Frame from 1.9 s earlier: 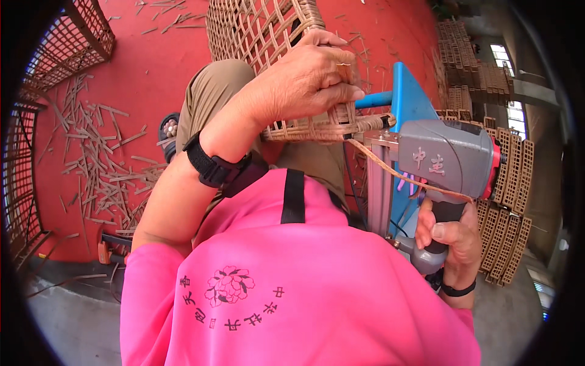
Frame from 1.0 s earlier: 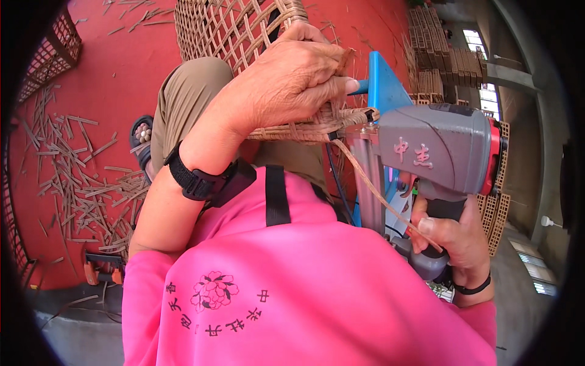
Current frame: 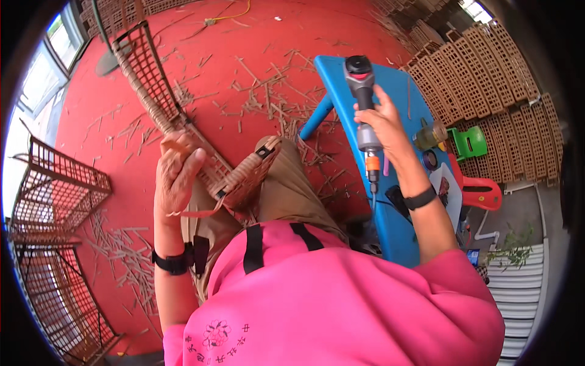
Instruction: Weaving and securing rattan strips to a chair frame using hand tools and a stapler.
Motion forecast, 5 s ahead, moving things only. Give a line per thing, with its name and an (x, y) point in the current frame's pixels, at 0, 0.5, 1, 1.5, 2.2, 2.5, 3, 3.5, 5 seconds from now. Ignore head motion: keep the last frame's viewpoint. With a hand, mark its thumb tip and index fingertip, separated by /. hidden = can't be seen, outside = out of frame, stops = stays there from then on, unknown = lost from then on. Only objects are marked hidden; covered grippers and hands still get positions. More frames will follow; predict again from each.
pink-handled snips: (386, 165) (386, 165) (399, 151) (297, 83) (275, 126) (270, 146) (257, 156) stops
woven rattan chair frame: (178, 128) (204, 121) (193, 133) stops
short rattan piece: (175, 146) (167, 144) (185, 133) (183, 133) (179, 133) (177, 133) (184, 176) (173, 173) (185, 134)
left hand: (202, 155)/(207, 157) (192, 147)/(198, 160) (206, 145)/(210, 148) (199, 96)/(199, 55) (169, 134)/(155, 129) (196, 144)/(200, 141) (208, 179)/(209, 176) (196, 173)/(197, 170) (205, 143)/(206, 142)
right hand: (356, 114)/(368, 89) (371, 105)/(385, 96) (400, 153)/(400, 150) (313, 98)/(274, 70) (279, 156)/(261, 114) (292, 154)/(270, 123) (277, 155)/(260, 142) (282, 150)/(263, 142) (288, 136)/(277, 132)

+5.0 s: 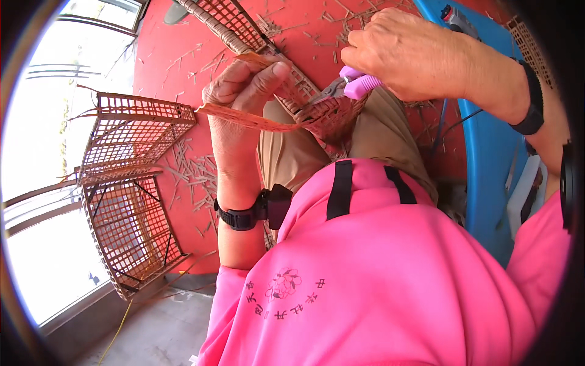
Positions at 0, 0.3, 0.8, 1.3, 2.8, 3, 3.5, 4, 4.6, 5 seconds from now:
pink-handled snips: (347, 86) (344, 90) (340, 93) (413, 12) (490, 119) stops
woven rattan chair frame: (265, 53) (265, 53) (265, 53) (265, 53) (249, 77) (257, 80) (257, 80) (257, 80) (249, 84) (248, 86)
long rattan strip: (247, 119) (247, 119) (247, 119) (247, 119) (357, 83) (349, 104) (339, 116) stops
short rattan piece: (256, 59) (278, 91) (268, 92) (186, 82) hidden hidden hidden hidden hidden hidden
left hand: (282, 68)/(284, 67) (292, 91)/(290, 82) (299, 95)/(292, 82) (193, 95)/(167, 84) (330, 143)/(319, 110) (335, 156)/(339, 132) (337, 167)/(343, 150) (335, 172)/(339, 155) (329, 148)/(320, 122) (331, 145)/(321, 117)
right hand: (386, 68)/(372, 61) (383, 68)/(371, 63) (373, 78)/(361, 68) (408, 38)/outside (332, 134)/(319, 124) (347, 128)/(337, 130) (339, 115)/(344, 132) (337, 111)/(345, 131) (333, 106)/(343, 122) (330, 103)/(339, 121)

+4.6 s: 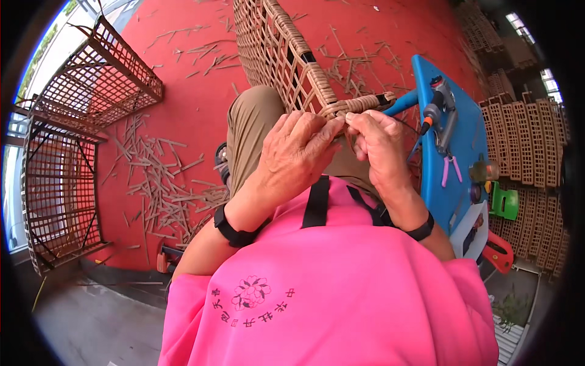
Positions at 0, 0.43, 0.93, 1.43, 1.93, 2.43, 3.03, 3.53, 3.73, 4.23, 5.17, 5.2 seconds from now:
woven rattan chair frame: (290, 64) (289, 65) (286, 63) (288, 64) (289, 61) (294, 61) (298, 52) (298, 52) (308, 81) (302, 74) (287, 68) (287, 69)
long rattan strip: (346, 128) (345, 126) (340, 125) (335, 116) (342, 114) (337, 122) (340, 135) (337, 131) (333, 111) (315, 49) (336, 31) (335, 32)
left hand: (333, 148)/(343, 120) (333, 147)/(341, 117) (330, 134)/(329, 105) (327, 113)/(322, 103) (323, 114)/(319, 102) (325, 111)/(320, 101) (318, 95)/(325, 80) (327, 91)/(323, 85) (313, 68)/(310, 63) (312, 5)/(306, 6) (336, 126)/(306, 98) (336, 127)/(307, 100)
right hand: (351, 113)/(353, 129) (350, 110)/(349, 127) (345, 109)/(346, 131) (341, 104)/(346, 125) (350, 116)/(345, 127) (345, 111)/(343, 125) (347, 111)/(345, 123) (341, 113)/(349, 128) (368, 81)/(366, 85) (349, 90)/(346, 89) (339, 41)/(321, 45) (339, 42)/(321, 45)

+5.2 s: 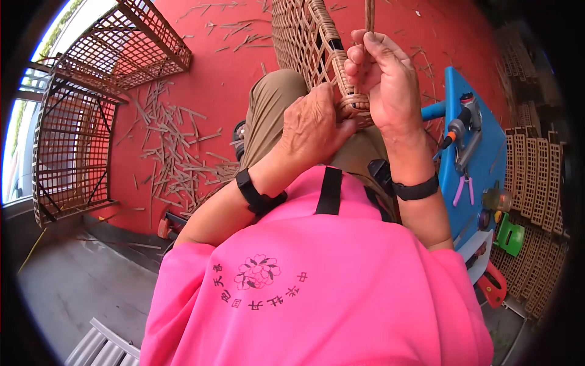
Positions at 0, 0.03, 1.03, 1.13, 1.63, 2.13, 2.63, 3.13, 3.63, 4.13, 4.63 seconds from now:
woven rattan chair frame: (315, 55) (315, 56) (317, 57) (316, 57) (316, 62) (317, 64) (308, 67) (313, 58) (313, 58) (322, 61) (327, 53)
long rattan strip: (369, 26) (369, 26) (362, 56) (363, 57) (369, 43) (373, 20) (342, 49) (343, 53) (317, 54) (312, 48) (302, 52)
left hand: (357, 122)/(330, 88) (357, 122)/(331, 90) (343, 122)/(343, 102) (344, 122)/(335, 106) (339, 135)/(315, 115) (329, 133)/(315, 122) (319, 144)/(303, 124) (340, 98)/(341, 91) (334, 92)/(325, 95) (329, 91)/(321, 91) (316, 87)/(311, 93)
right hand: (371, 36)/(353, 37) (371, 36)/(353, 37) (367, 33)/(350, 35) (368, 32)/(350, 35) (373, 34)/(353, 34) (383, 25)/(369, 29) (338, 29)/(325, 40) (335, 34)/(328, 35) (339, 39)/(327, 31) (344, 132)/(353, 104) (337, 123)/(341, 102)

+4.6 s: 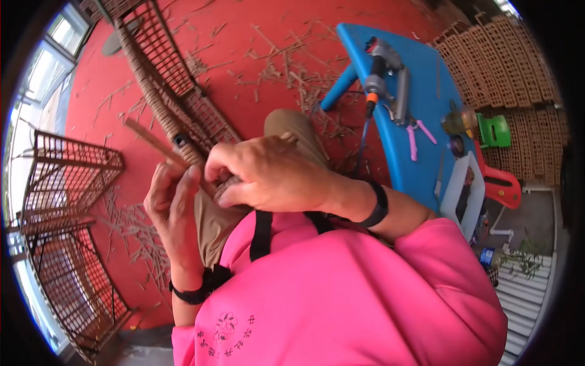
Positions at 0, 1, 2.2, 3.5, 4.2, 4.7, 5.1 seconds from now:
pink-handled snips: (416, 131) (430, 142) (230, 202) (247, 194) (254, 191) (259, 186) (255, 189)
long rattan strip: (163, 149) (181, 140) (167, 142) (187, 138) stops
left hand: (194, 170)/(192, 180) (197, 165)/(199, 163) (164, 142)/(173, 129) (194, 139)/(203, 141) stops
right hand: (227, 194)/(220, 171) (428, 149)/(429, 151) (293, 172)/(263, 172) (277, 206)/(310, 193) (285, 242)/(285, 167) (294, 238)/(284, 162) (284, 245)/(286, 171)

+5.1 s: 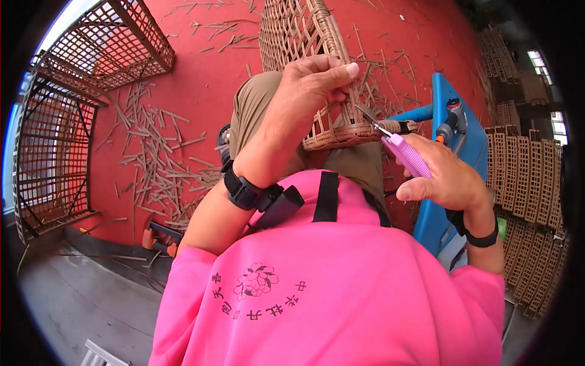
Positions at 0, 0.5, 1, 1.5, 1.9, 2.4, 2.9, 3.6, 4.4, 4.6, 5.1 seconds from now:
pink-handled snips: (393, 141) (389, 138) (386, 135) (466, 135) (466, 174) stops
woven rattan chair frame: (306, 48) (306, 48) (306, 48) (306, 48) (306, 48) (306, 48) (306, 48) (313, 66) (316, 64) (317, 63) (313, 55)
long rattan strip: (348, 66) (345, 56) (361, 46) hidden hidden hidden hidden hidden hidden hidden hidden
flat pointed metal weaving tool: hidden hidden hidden (473, 223) (455, 223) (446, 223) (496, 189) (394, 150) (393, 144) (382, 156) (372, 140)
left hand: (355, 70)/(351, 81) (357, 67)/(353, 79) (365, 70)/(359, 82) (246, 28)/(248, 25) (295, 65)/(299, 64) (343, 131)/(343, 103) (342, 130)/(345, 121) (345, 141)/(359, 136) (352, 141)/(360, 137) (350, 139)/(359, 134) (343, 128)/(353, 126)
right hand: (398, 196)/(394, 146) (385, 186)/(393, 148) (385, 173)/(390, 152) (456, 143)/(455, 134) (461, 168)/(469, 179) (440, 234)/(441, 234) (484, 196)/(483, 188) (435, 175)/(429, 150) (435, 172)/(424, 148) (414, 189)/(412, 165) (389, 175)/(390, 149)

